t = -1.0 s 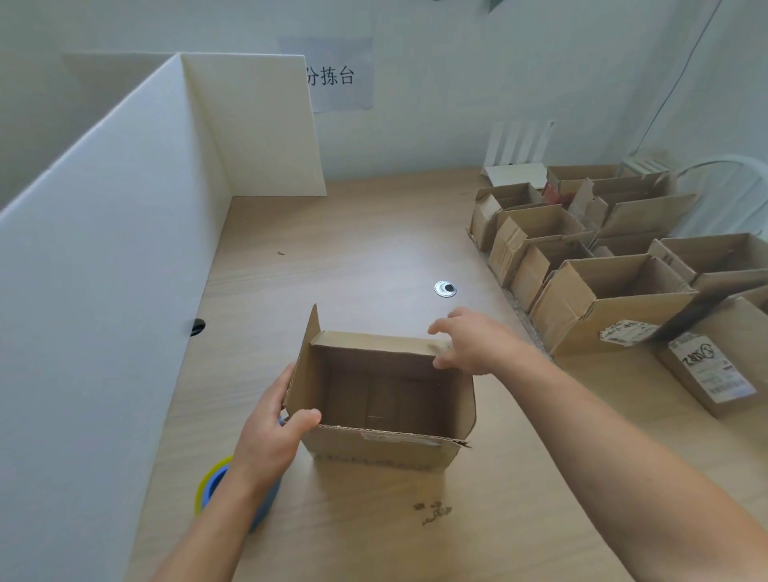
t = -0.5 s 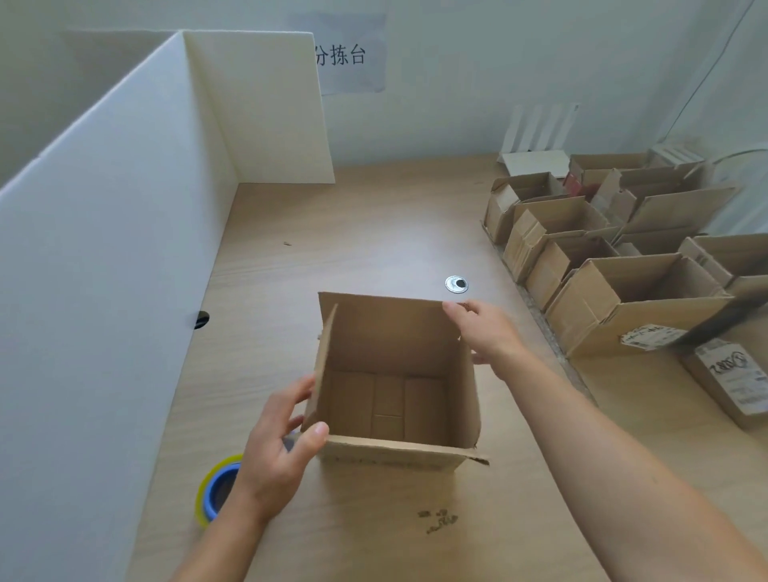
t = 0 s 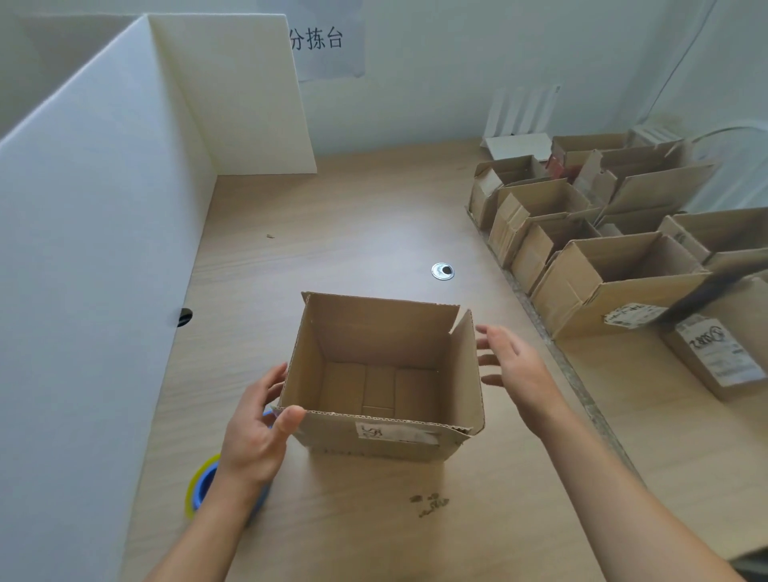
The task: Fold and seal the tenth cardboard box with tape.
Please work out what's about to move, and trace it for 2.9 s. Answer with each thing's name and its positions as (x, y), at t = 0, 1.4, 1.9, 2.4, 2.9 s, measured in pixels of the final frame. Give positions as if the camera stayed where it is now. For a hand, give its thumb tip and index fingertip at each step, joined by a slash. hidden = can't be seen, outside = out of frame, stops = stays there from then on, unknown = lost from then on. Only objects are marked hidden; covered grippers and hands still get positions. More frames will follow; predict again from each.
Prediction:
open cardboard box with torn white label: (384, 378) (583, 388) (726, 364) (732, 356) (744, 357)
left hand: (299, 402)/(288, 365) (502, 412)/(484, 364) (663, 413)/(637, 372) (682, 407)/(656, 378) (699, 405)/(666, 380)
right hand: (490, 329)/(471, 331) (656, 462)/(691, 402) outside outside outside

